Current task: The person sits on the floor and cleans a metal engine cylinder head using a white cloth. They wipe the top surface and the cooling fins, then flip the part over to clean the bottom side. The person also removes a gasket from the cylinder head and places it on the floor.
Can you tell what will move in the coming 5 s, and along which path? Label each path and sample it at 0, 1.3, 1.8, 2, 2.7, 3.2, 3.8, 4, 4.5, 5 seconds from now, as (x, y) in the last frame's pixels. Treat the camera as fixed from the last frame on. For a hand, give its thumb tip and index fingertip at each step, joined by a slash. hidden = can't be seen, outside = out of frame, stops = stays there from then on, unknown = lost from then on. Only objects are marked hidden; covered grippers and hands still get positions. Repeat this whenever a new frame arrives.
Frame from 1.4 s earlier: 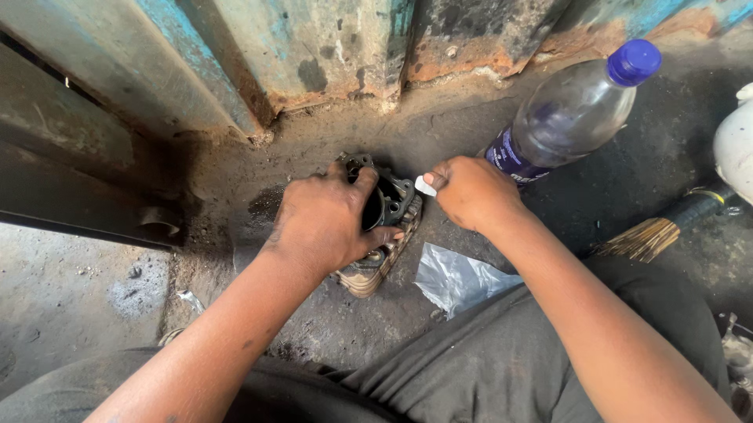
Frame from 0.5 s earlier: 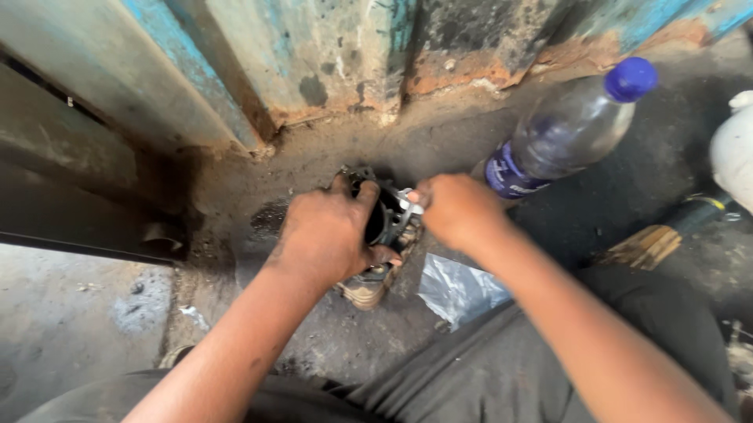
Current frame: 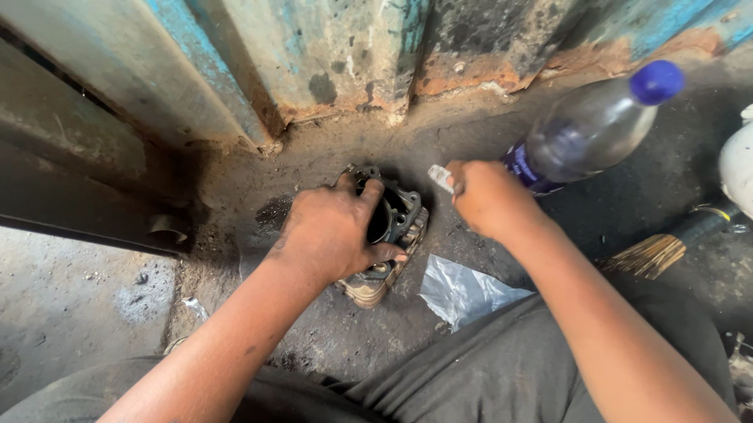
metal engine cylinder block: (381, 239) (378, 240) (379, 234) (382, 235) (368, 240) (364, 250) stops
flat metal scraper blade: (442, 179) hidden (449, 209) stops
small gray gasket piece: hidden (405, 197) (429, 171) (426, 158) (418, 118) stops
left hand: (399, 264)/(369, 182) (395, 260)/(368, 182) (396, 257)/(362, 179) (399, 255)/(365, 175) (374, 267)/(378, 188) (351, 279)/(385, 205) (354, 285)/(393, 213) (354, 288)/(393, 210) (353, 289)/(391, 213) (355, 286)/(388, 213)
right hand: (459, 195)/(453, 184) (410, 200)/(410, 196) (433, 163)/(432, 157) (448, 159)/(439, 122) (403, 202)/(411, 194) (419, 203)/(419, 192) (405, 232)/(419, 224) (403, 232)/(416, 224) (405, 234)/(410, 237) (463, 180)/(473, 187)

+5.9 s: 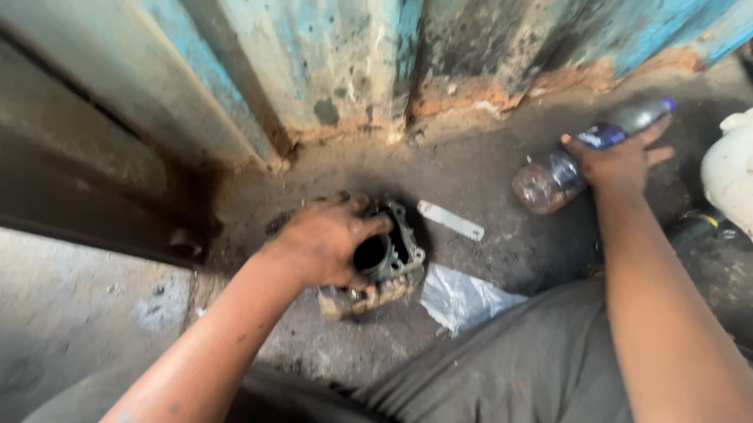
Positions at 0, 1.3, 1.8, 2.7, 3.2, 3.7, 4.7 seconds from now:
flat metal scraper blade: (451, 220) (451, 220) (451, 220) (426, 238) (422, 239) (424, 212) (425, 211)
plastic bottle with blue cap and label: (592, 154) (688, 75) (664, 87) stops
left hand: (363, 293)/(387, 225) (364, 298)/(388, 226) (396, 275)/(359, 200) (385, 265)/(358, 197) (384, 268)/(359, 197) (386, 280)/(365, 203) (387, 278)/(368, 206)
right hand: (573, 145)/(678, 121) (623, 123)/(708, 99) (622, 97)/(641, 77) (425, 258)/(443, 234) (422, 250)/(432, 242) (419, 224)/(433, 214) (410, 224)/(422, 210)

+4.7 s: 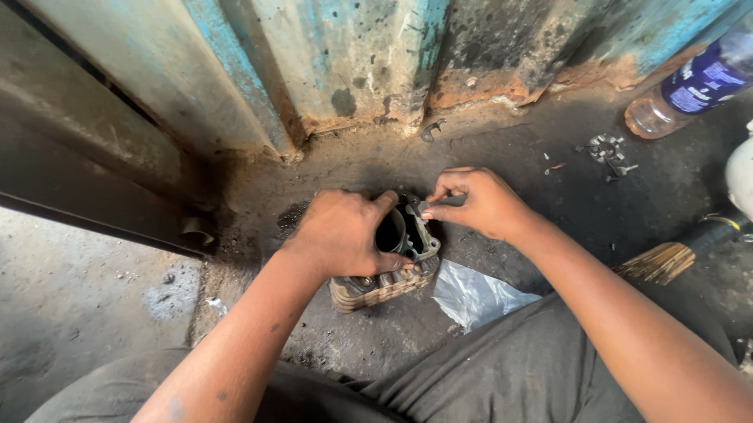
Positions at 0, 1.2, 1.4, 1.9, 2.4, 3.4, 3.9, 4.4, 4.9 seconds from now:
metal engine cylinder block: (386, 253) (386, 249) (387, 249) (386, 250) (379, 245) (370, 251) stops
flat metal scraper blade: (441, 204) (418, 194) (423, 194) (419, 189) (420, 190) (402, 212) (418, 214) (417, 216) (420, 220)
left hand: (403, 270)/(385, 197) (401, 271)/(383, 197) (402, 271)/(384, 201) (403, 272)/(384, 196) (343, 204)/(310, 156) (322, 206)/(322, 188) (323, 213)/(327, 189) (325, 212)/(321, 191) (325, 215)/(319, 190)
right hand: (425, 217)/(438, 203) (442, 196)/(416, 195) (441, 199)/(410, 194) (439, 191)/(425, 185) (438, 197)/(415, 187) (420, 227)/(408, 211) (416, 228)/(412, 212) (421, 231)/(415, 210) (419, 235)/(418, 215)

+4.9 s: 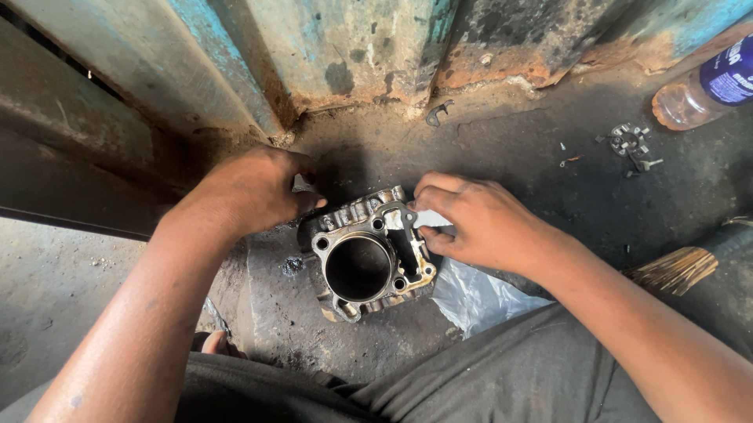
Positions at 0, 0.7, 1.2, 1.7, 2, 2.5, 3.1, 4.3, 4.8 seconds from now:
flat metal scraper blade: (428, 219) (433, 228) (430, 225) (467, 186) (477, 173) (479, 165) stops
left hand: (322, 207)/(317, 179) (319, 209)/(309, 170) (365, 203)/(373, 186) (367, 217)/(377, 205) (364, 223)/(373, 207) (355, 225)/(370, 209) (342, 232)/(366, 206) (339, 223)/(359, 213) (342, 222)/(360, 220)
right hand: (426, 233)/(426, 211) (429, 243)/(430, 215) (419, 242)/(414, 213) (463, 205)/(457, 177) (474, 189)/(473, 163) (475, 181)/(473, 157) stops

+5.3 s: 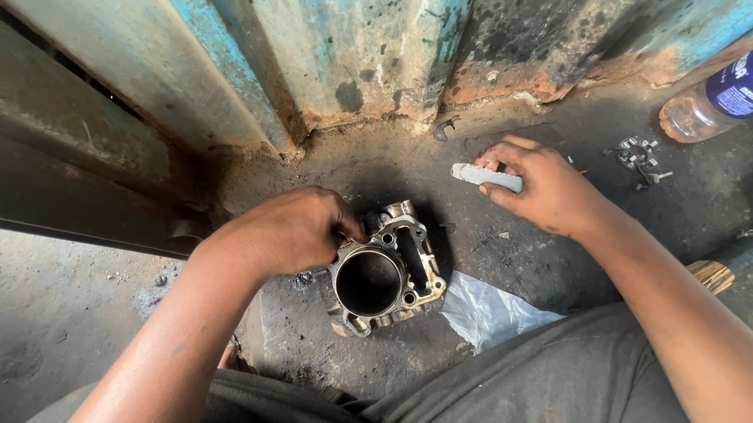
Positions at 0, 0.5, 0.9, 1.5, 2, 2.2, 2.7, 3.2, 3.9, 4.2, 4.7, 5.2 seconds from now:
flat metal scraper blade: (487, 177) (471, 176) (397, 220) (378, 231) (379, 229) (378, 226) (371, 235) (374, 234) (354, 239) (346, 244) (348, 246) (353, 231)
left hand: (313, 251)/(357, 241) (345, 256)/(359, 224) (320, 218)/(319, 197) (323, 210)/(319, 192) (326, 213)/(320, 197) (328, 229)/(318, 207) (341, 240)/(310, 244) (339, 243)/(312, 242) (338, 242)/(311, 244) (331, 241)/(313, 248) (334, 244)/(313, 246) (344, 232)/(322, 210)
right hand: (486, 193)/(482, 170) (468, 194)/(460, 163) (431, 216)/(399, 208) (394, 219)/(379, 224) (402, 217)/(376, 220) (416, 223)/(372, 214) (404, 226)/(375, 229) (407, 229)/(376, 226) (384, 229)/(353, 227) (373, 235)/(351, 238) (365, 235)/(347, 243) (371, 221)/(351, 231)

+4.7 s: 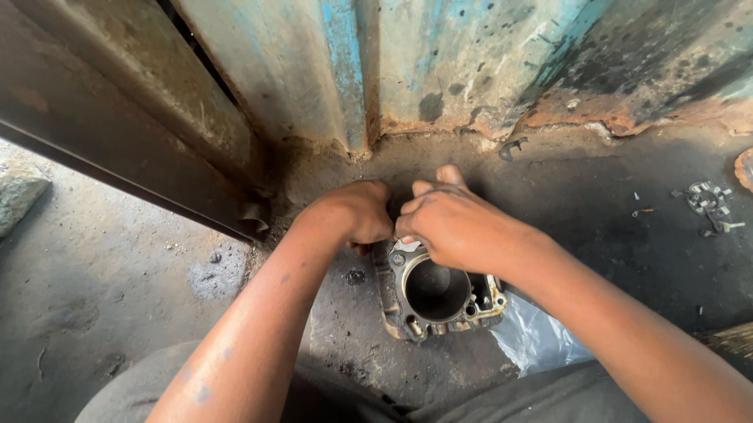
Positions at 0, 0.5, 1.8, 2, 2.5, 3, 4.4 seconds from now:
metal engine cylinder block: (439, 286) (444, 275) (469, 300) stops
flat metal scraper blade: (408, 246) (414, 231) (445, 163) (388, 187) (391, 215) (398, 223) (398, 265)
left hand: (392, 241)/(370, 241) (400, 231)/(378, 207) (440, 177)/(429, 160) (381, 214)/(377, 174) (381, 227)/(366, 201) (384, 235)/(380, 207) (380, 266)/(392, 250)
right hand: (427, 238)/(407, 243) (434, 224)/(412, 232) (498, 184)/(500, 170) (576, 191)/(571, 179) (606, 197)/(602, 192) (616, 191)/(611, 184) (617, 187)/(612, 181)

